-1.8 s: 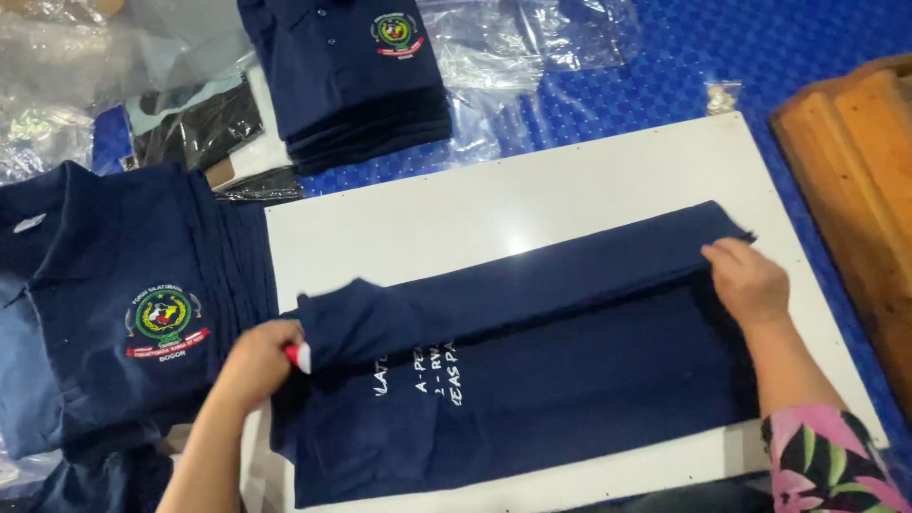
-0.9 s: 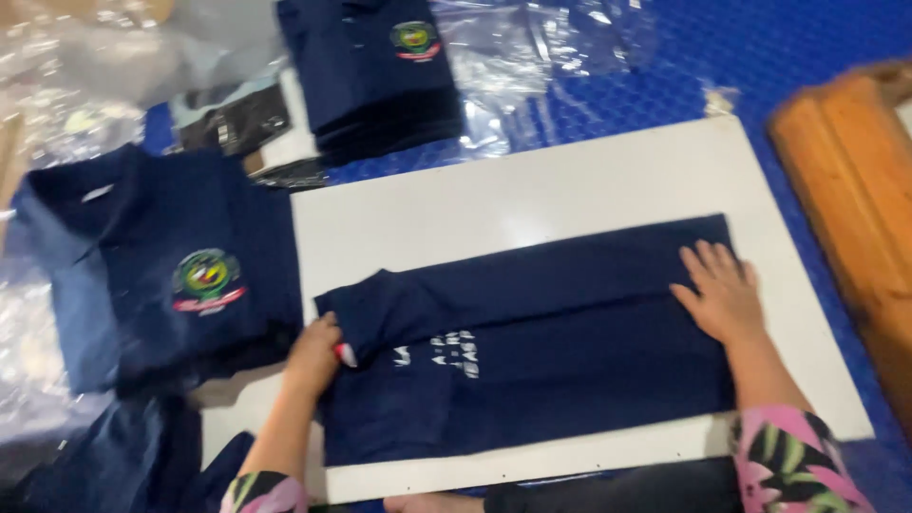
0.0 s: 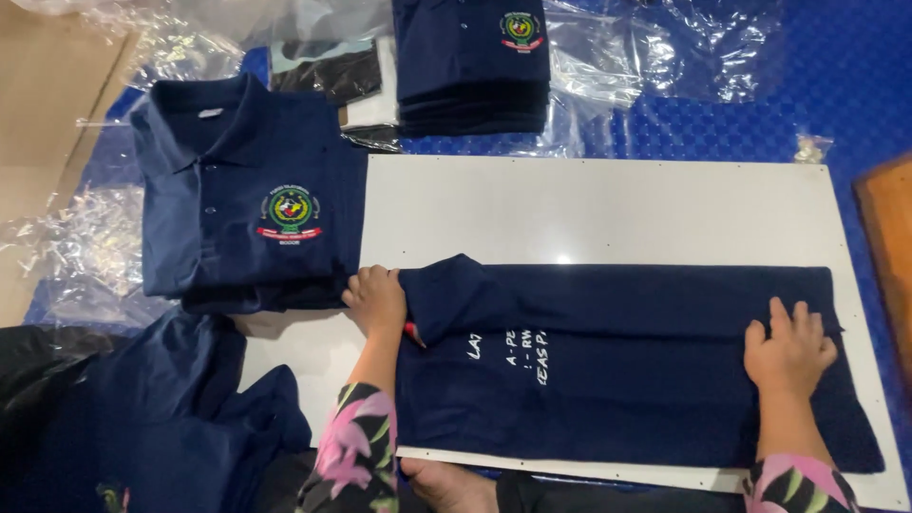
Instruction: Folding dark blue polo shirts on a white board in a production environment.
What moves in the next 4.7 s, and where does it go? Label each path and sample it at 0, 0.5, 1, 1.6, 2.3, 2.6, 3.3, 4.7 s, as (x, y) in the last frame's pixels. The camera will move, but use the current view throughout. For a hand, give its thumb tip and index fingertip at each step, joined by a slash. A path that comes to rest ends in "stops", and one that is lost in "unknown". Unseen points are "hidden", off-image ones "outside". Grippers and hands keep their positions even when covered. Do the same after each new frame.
navy polo shirt with crest: (620, 365) (616, 369) (615, 378) (606, 373) (608, 366) (604, 369) (608, 365) (551, 350)
left hand: (395, 271)/(385, 279) (438, 298)/(426, 286) (396, 335)/(396, 343) (408, 334)/(384, 330) (411, 287)/(417, 305) (418, 320)/(413, 305) (403, 321)/(396, 314) (409, 316)/(393, 278)
right hand: (758, 325)/(776, 300) (667, 309)/(676, 294) (507, 380)/(507, 364) (468, 438)/(467, 390) (493, 289)/(492, 287) (465, 322)/(469, 309) (474, 313)/(482, 300) (771, 331)/(765, 328)

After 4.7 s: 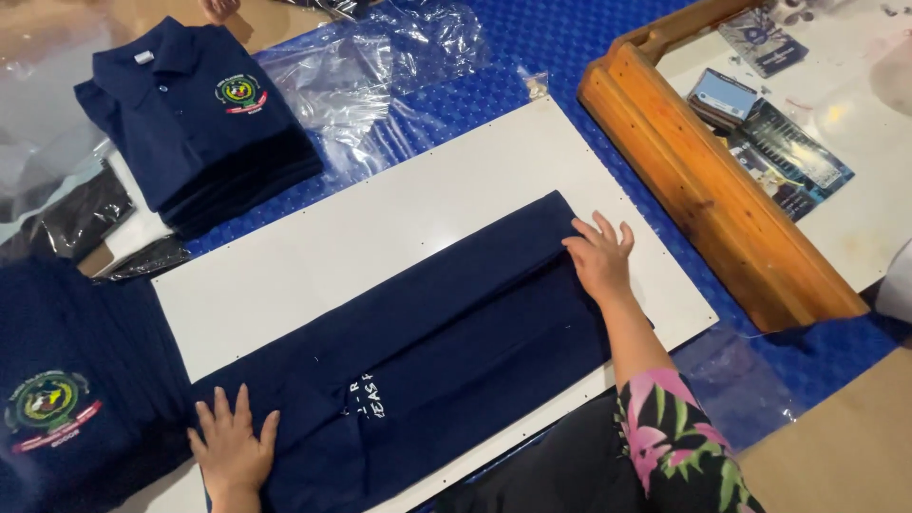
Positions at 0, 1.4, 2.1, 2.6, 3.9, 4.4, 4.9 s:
navy polo shirt with crest: (420, 363) (433, 365) (405, 382) (394, 382) (441, 341) (404, 360) (412, 375)
left hand: (276, 413)/(241, 387) (559, 314)/(546, 295) (509, 294)/(491, 278) (525, 312)/(515, 277) (463, 289)/(456, 273) (362, 408)/(343, 405) (340, 460)/(365, 462)
right hand: (572, 246)/(566, 246) (616, 311)/(634, 283) (540, 310)/(537, 291) (526, 325)/(519, 278) (478, 452)/(459, 398) (471, 414)/(472, 386) (489, 412)/(510, 410)

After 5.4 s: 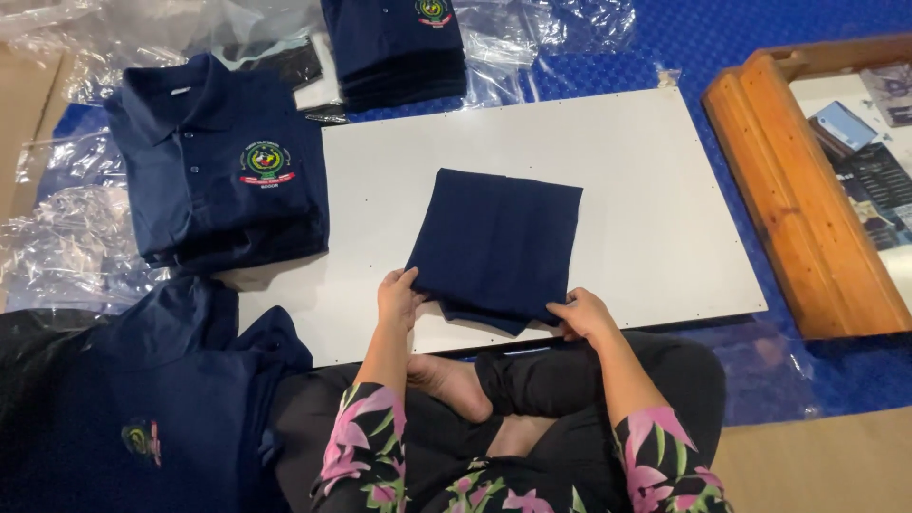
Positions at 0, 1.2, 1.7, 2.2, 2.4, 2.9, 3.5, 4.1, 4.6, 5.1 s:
navy polo shirt with crest: (499, 247) (490, 260) (488, 261) (477, 266) (478, 263) (470, 265) (469, 276) (462, 268) (462, 257) (457, 255)
left hand: (418, 265)/(414, 266) (413, 285)/(395, 266) (373, 217)/(377, 202) (411, 313)/(403, 320) (405, 305)/(404, 308) (387, 299)/(386, 313) (387, 247)/(386, 258) (371, 215)/(369, 213) (378, 202)/(373, 204) (374, 200)/(362, 199)
right hand: (549, 307)/(563, 304) (568, 281)/(566, 274) (585, 203)/(595, 177) (550, 286)/(561, 292) (552, 278)/(555, 284) (551, 271)/(554, 276) (539, 228)/(534, 244) (521, 201)/(527, 214) (523, 173)/(525, 182) (517, 174)/(523, 173)

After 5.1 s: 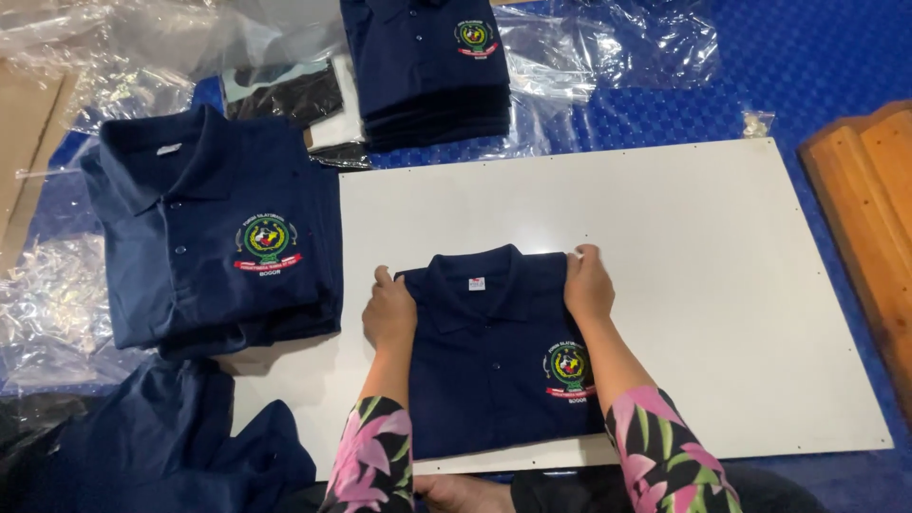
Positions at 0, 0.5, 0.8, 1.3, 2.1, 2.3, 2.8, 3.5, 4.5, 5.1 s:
navy polo shirt with crest: (494, 353) (495, 353) (493, 354) (498, 353) (496, 348) (497, 342) (498, 358) (212, 201) (180, 212) (199, 230)
left hand: (396, 279)/(382, 275) (430, 309)/(416, 286) (422, 309)/(410, 287) (498, 383)/(480, 349) (420, 371)/(395, 355) (396, 337)/(391, 341) (400, 330)/(399, 323) (149, 252)/(116, 237) (62, 318)/(59, 301) (214, 458)/(180, 423)
right hand: (574, 255)/(580, 252) (530, 295)/(536, 266) (533, 289)/(546, 259) (484, 386)/(494, 348) (557, 353)/(585, 326) (564, 321)/(585, 314) (550, 334)/(551, 318) (271, 211)/(296, 180) (245, 288)/(207, 273) (295, 407)/(259, 366)

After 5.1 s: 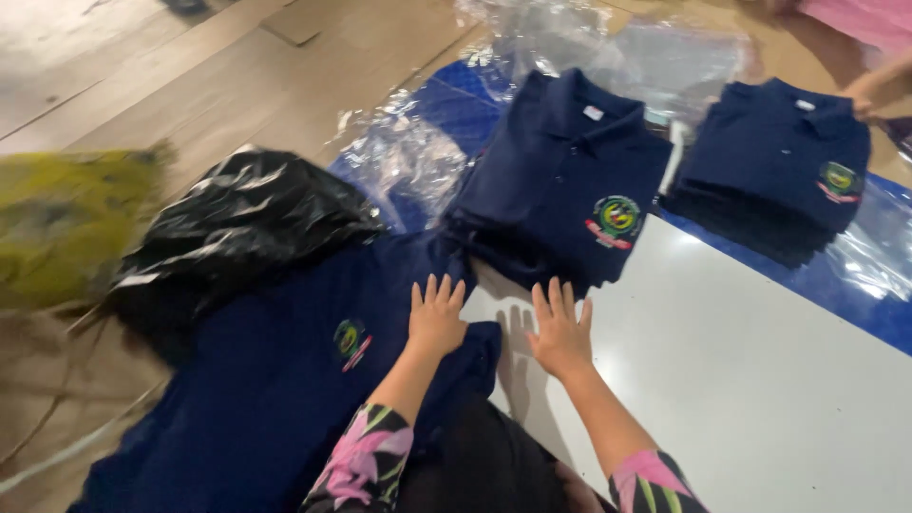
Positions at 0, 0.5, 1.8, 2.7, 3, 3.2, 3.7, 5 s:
navy polo shirt with crest: (292, 378) (292, 378) (322, 389) (725, 454) (688, 470) (692, 477) (678, 465) (672, 475)
left hand: (462, 321)/(460, 282) (381, 476)/(373, 438) outside/(302, 488) (568, 430)/(582, 429) (545, 463)/(530, 439) (651, 449)/(660, 440) (639, 472)/(648, 466) (653, 492)/(640, 483)
right hand: (530, 333)/(536, 287) (415, 439)/(391, 404) (462, 415)/(451, 398) outside outside (709, 486)/(711, 491) (665, 498)/(670, 501) (658, 500)/(659, 494)

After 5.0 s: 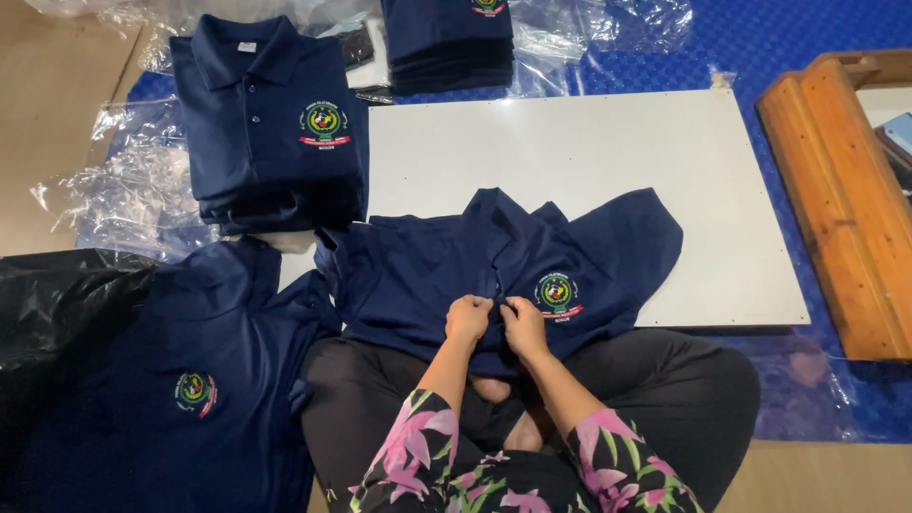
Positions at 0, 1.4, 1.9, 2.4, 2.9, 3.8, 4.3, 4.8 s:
left hand: (489, 302)/(484, 304) (487, 305)/(486, 307) (485, 306)/(485, 304) (493, 303)/(480, 299) (486, 306)/(470, 289) (488, 309)/(470, 288) (489, 314)/(475, 291) (494, 316)/(483, 304)
right hand: (500, 306)/(501, 302) (505, 308)/(500, 308) (496, 313)/(498, 309) (490, 311)/(496, 314) (492, 311)/(493, 306) (495, 309)/(495, 313) (493, 311)/(493, 310) (501, 286)/(495, 281)

